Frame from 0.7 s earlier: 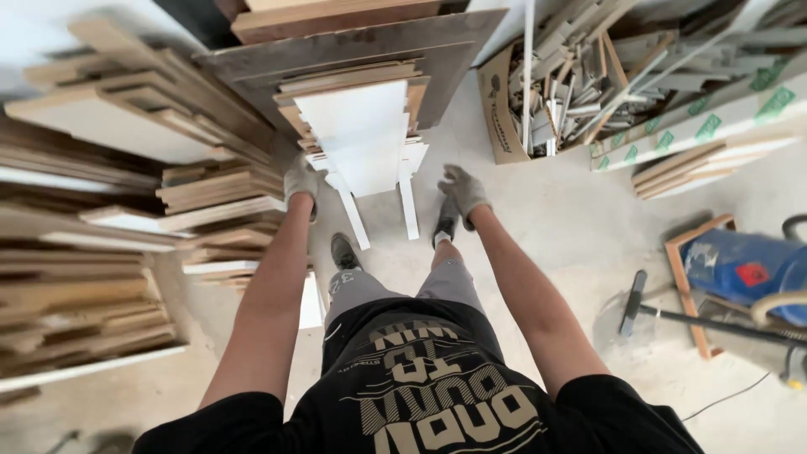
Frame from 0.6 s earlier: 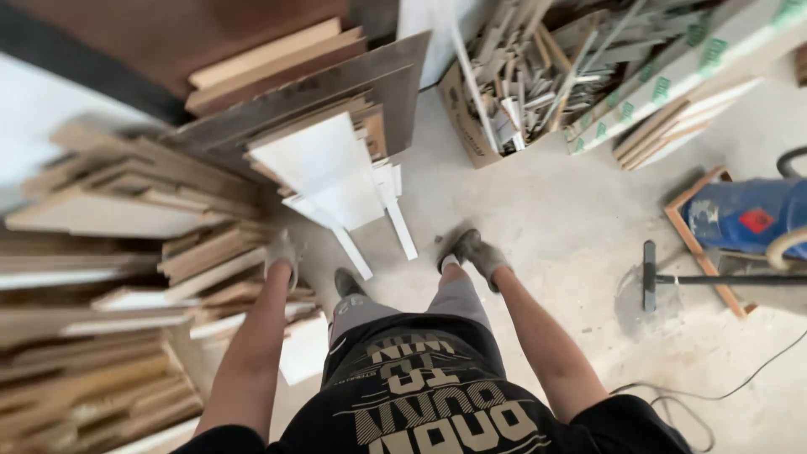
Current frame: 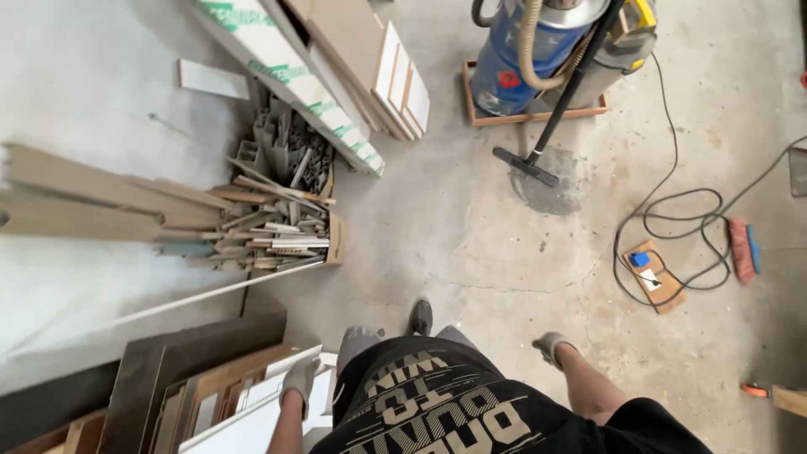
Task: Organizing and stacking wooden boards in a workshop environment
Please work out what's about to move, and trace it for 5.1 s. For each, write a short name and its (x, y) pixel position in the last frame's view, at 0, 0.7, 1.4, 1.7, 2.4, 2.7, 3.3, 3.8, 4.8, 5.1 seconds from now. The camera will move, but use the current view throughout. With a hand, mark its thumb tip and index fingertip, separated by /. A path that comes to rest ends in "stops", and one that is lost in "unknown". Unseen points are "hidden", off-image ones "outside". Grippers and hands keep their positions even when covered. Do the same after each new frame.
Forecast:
left hand: (322, 360)/(317, 359) (383, 121)/(377, 126) outside outside outside outside outside outside outside outside
right hand: (532, 344)/(540, 353) (444, 78)/(450, 82) outside outside outside outside outside outside outside outside

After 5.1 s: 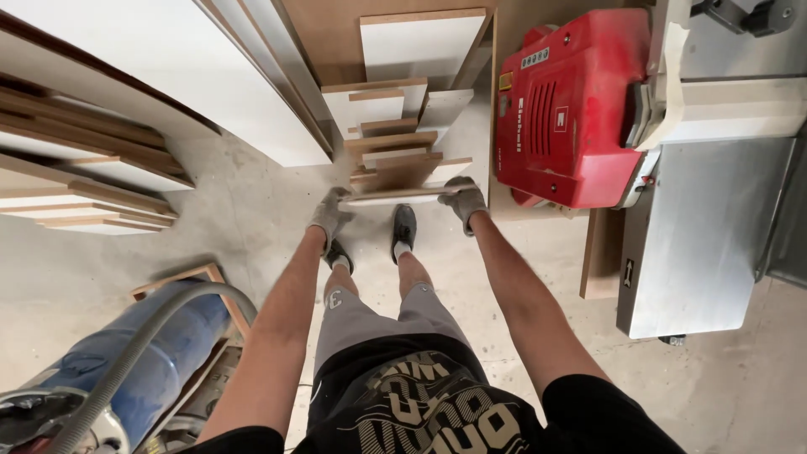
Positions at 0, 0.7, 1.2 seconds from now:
bunch of short brown and white boards: (396, 188) (390, 259) (352, 405)
left hand: (358, 213)/(346, 185) (341, 277)/(343, 263) outside
right hand: (439, 204)/(449, 193) (431, 252)/(426, 245) (347, 383)/(318, 380)

